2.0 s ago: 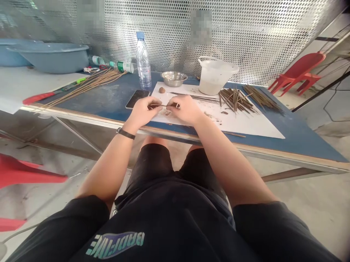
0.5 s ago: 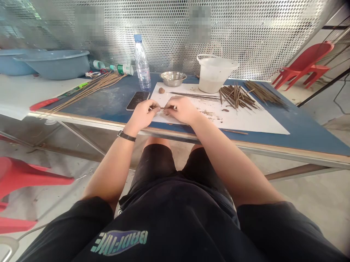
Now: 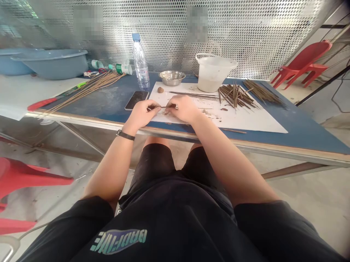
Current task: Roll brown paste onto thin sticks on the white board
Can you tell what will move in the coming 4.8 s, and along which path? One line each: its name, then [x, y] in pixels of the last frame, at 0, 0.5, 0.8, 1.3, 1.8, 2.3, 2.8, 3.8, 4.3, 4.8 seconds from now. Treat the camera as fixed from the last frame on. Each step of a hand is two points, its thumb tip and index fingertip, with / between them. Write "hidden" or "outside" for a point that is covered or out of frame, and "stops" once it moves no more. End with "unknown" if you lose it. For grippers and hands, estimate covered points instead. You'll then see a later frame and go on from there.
thin stick coated with brown paste: [167, 107] [168, 109] [168, 108] [170, 111] [180, 109] [188, 110] [191, 111] stops
left hand: [160, 110]/[161, 110] [162, 111]/[162, 113] [162, 112]/[161, 112] [159, 115]/[159, 115] [157, 106]/[155, 106] [169, 94]/[167, 94] [169, 98]/[166, 98] stops
right hand: [167, 110]/[166, 111] [169, 111]/[167, 113] [170, 110]/[168, 112] [167, 113]/[166, 114] [173, 111]/[171, 111] [176, 118]/[175, 118] [165, 128]/[171, 114] [165, 127]/[170, 114] [164, 128]/[169, 114] [165, 121]/[174, 110]

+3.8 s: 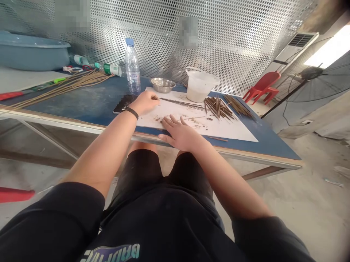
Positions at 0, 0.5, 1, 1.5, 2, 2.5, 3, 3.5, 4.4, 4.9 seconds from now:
right hand: [156, 133]/[161, 120] [155, 134]/[160, 120] [156, 127]/[164, 116] [157, 127]/[165, 116] [157, 127]/[165, 116] [153, 125]/[164, 116] [154, 128]/[163, 117] [154, 128]/[163, 117] [157, 133]/[167, 119] [156, 132]/[166, 118]

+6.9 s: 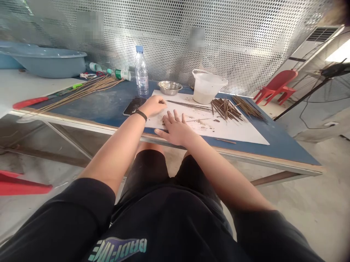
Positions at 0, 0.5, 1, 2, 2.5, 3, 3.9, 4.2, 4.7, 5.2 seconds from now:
right hand: [152, 131]/[164, 117] [161, 132]/[172, 119] [159, 130]/[170, 118] [162, 142]/[169, 124] [159, 137]/[168, 120] [154, 135]/[164, 120] [155, 145]/[164, 124] [152, 135]/[162, 119] [157, 136]/[165, 121] [156, 136]/[163, 122]

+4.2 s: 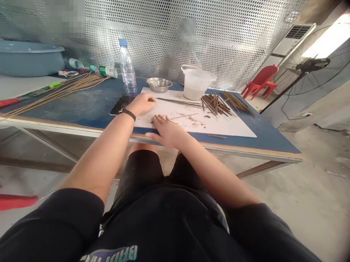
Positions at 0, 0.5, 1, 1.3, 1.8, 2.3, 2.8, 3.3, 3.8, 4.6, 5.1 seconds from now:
right hand: [142, 136]/[153, 118] [148, 136]/[156, 120] [146, 136]/[154, 121] [146, 139]/[153, 123] [150, 129]/[158, 117] [146, 133]/[156, 119] [152, 131]/[157, 121] [151, 136]/[159, 121] [149, 125]/[159, 114] [152, 128]/[159, 117] [152, 128]/[158, 116]

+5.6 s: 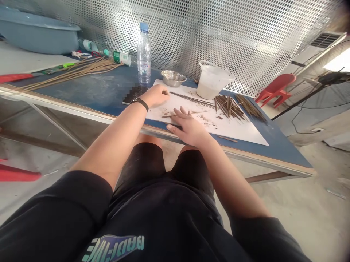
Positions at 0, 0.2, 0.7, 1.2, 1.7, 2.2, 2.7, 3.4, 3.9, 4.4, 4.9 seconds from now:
right hand: [166, 126]/[169, 116] [163, 122]/[167, 114] [167, 122]/[167, 118] [164, 125]/[167, 116] [169, 131]/[170, 118] [171, 134]/[171, 122] [167, 128]/[169, 116] [164, 128]/[167, 116] [163, 125]/[168, 113] [164, 123]/[167, 112] [170, 133]/[172, 122]

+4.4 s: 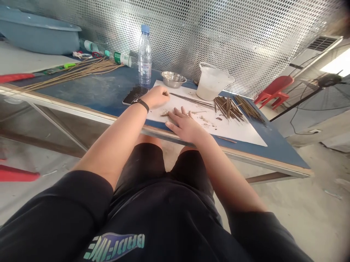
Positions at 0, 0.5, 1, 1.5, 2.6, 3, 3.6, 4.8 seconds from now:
thin stick coated with brown paste: [184, 114] [186, 117] [184, 114] [185, 116] [186, 118] [185, 115] [185, 117] [191, 100]
right hand: [164, 123]/[167, 113] [170, 133]/[172, 122] [162, 125]/[168, 114] [167, 125]/[174, 113] [172, 134]/[171, 116] [167, 128]/[170, 113] [167, 128]/[172, 114] [176, 105]/[178, 108]

